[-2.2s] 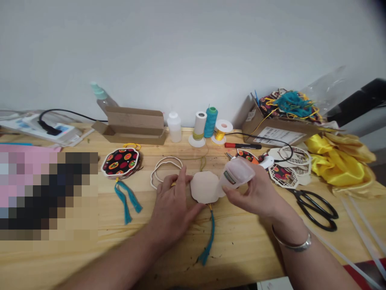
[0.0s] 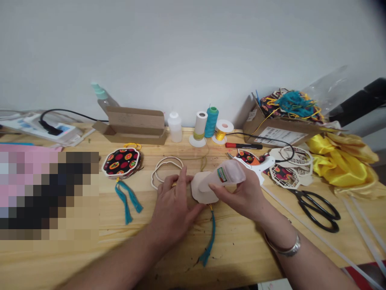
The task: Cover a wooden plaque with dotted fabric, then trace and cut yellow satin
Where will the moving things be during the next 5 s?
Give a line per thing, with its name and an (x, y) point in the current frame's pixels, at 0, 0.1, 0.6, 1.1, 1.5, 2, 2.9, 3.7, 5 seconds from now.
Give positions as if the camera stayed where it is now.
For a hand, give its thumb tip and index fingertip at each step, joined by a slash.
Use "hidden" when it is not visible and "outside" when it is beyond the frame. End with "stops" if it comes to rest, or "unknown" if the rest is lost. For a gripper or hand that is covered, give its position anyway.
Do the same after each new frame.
translucent glue bottle with green label: (224, 175) (225, 172) (232, 168) (227, 175) (221, 173) (219, 174) (219, 178) (222, 181) (235, 176)
right hand: (212, 183)/(220, 177) (214, 178)/(221, 174) (222, 174)/(229, 173) (216, 182)/(221, 177) (210, 181)/(219, 176) (206, 180)/(216, 173) (206, 186)/(215, 178) (211, 191)/(215, 182) (225, 189)/(230, 183)

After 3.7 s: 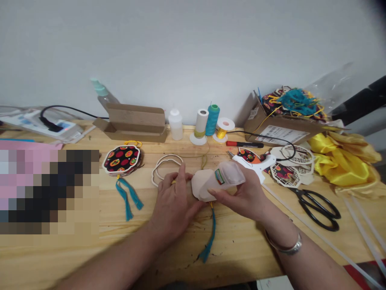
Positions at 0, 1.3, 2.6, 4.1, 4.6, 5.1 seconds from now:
translucent glue bottle with green label: (223, 179) (235, 174) (236, 173) (235, 163) (229, 173) (247, 158)
right hand: (211, 189)/(216, 180) (225, 187)/(231, 181) (225, 182)/(231, 178) (222, 171)/(228, 165) (218, 182)/(223, 175) (232, 163)/(239, 153)

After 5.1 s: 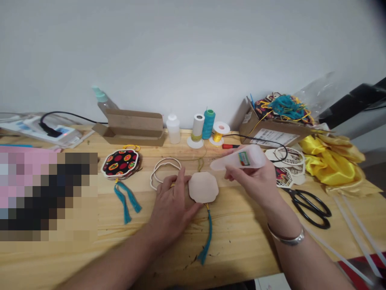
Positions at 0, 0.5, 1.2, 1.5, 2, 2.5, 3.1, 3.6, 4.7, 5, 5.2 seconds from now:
translucent glue bottle with green label: (240, 160) (243, 157) (242, 160) (246, 164) (245, 168) (308, 153) (213, 146) (183, 136) stops
wooden plaque with teal tassel: (203, 187) (208, 180) (208, 181) (209, 180) (199, 192) stops
thin wooden outline frame: (164, 178) (164, 178) (164, 178) (164, 178) (164, 178) (164, 178) (164, 178) (164, 179) (185, 186) (196, 184) (198, 187)
left hand: (198, 200)/(187, 165) (197, 200)/(186, 164) (209, 195)/(197, 161) (211, 194)/(197, 157) (194, 204)/(193, 164) (192, 208)/(192, 166) (156, 163)/(156, 149) (156, 167)/(159, 168) (172, 171)/(171, 175) (186, 172)/(185, 175) (183, 169)/(183, 177)
right hand: (226, 164)/(233, 155) (242, 164)/(240, 148) (230, 161)/(229, 155) (235, 165)/(234, 158) (240, 171)/(237, 158) (365, 135)/(330, 142) (201, 156)/(207, 143) (177, 142)/(182, 140) (203, 172)/(202, 180) (207, 173)/(210, 182) (208, 174)/(207, 181)

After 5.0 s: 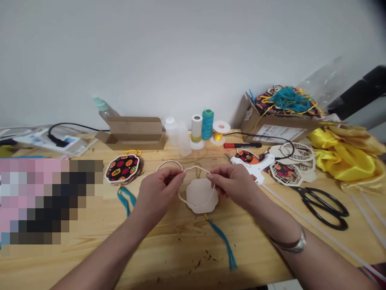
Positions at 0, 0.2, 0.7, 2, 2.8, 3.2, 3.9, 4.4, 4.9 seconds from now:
thin wooden outline frame: (196, 186) (199, 189) (199, 189) (176, 172) (170, 172) stops
black fabric with colorful dots: (285, 173) (285, 173) (285, 173) (285, 173) (282, 172) (279, 169) (280, 169) (302, 153) (260, 160)
wooden lattice frame: (285, 174) (285, 174) (285, 174) (285, 174) (285, 174) (285, 174) (285, 174) (302, 157) (327, 180)
left hand: (186, 174)/(185, 178) (183, 172)/(184, 180) (186, 178)/(187, 178) (166, 163)/(167, 163) (160, 165)/(159, 161) (162, 166)/(161, 161) (164, 166)/(163, 161) (172, 173)/(176, 163) (177, 176)/(183, 165)
right hand: (207, 175)/(210, 184) (208, 175)/(208, 182) (209, 178)/(203, 173) (203, 193)/(207, 201) (288, 168)/(286, 177) (282, 170)/(280, 174) (282, 166)/(276, 171) (326, 138)/(318, 147) unknown

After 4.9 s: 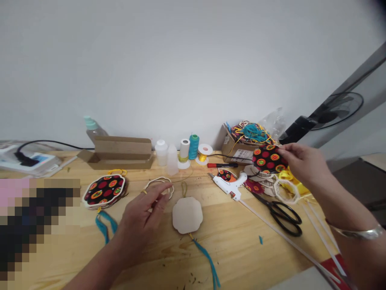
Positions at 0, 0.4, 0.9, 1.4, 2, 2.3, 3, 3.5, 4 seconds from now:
black fabric with colorful dots: (238, 179) (195, 188) (179, 203) (183, 219) (187, 214) (179, 201) (178, 193) (173, 212) (172, 212)
left hand: (167, 197)/(172, 185) (170, 199)/(179, 187) (176, 198)/(179, 201) (181, 207)/(187, 205) (182, 205)/(183, 218) (175, 196)/(178, 205) (170, 193)/(177, 190) (182, 202)/(180, 210) (182, 202)/(181, 208)

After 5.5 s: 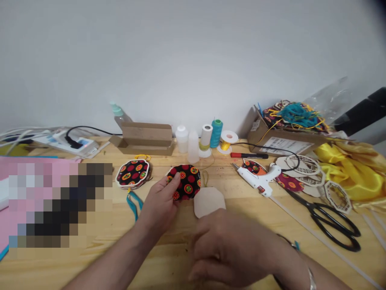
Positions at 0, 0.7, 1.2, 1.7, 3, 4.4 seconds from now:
black fabric with colorful dots: (184, 182) (192, 194) (191, 195) (191, 195) (186, 190) (185, 188)
left hand: (186, 172)/(190, 172) (202, 193)/(201, 190) (199, 191)/(199, 188) (200, 192)/(199, 188) (196, 182)/(193, 179) (195, 181)/(192, 179)
right hand: (195, 251)/(211, 258) (205, 196)/(209, 206) (207, 190)/(207, 202) (209, 193)/(207, 202) (204, 188)/(202, 190) (198, 196)/(204, 211)

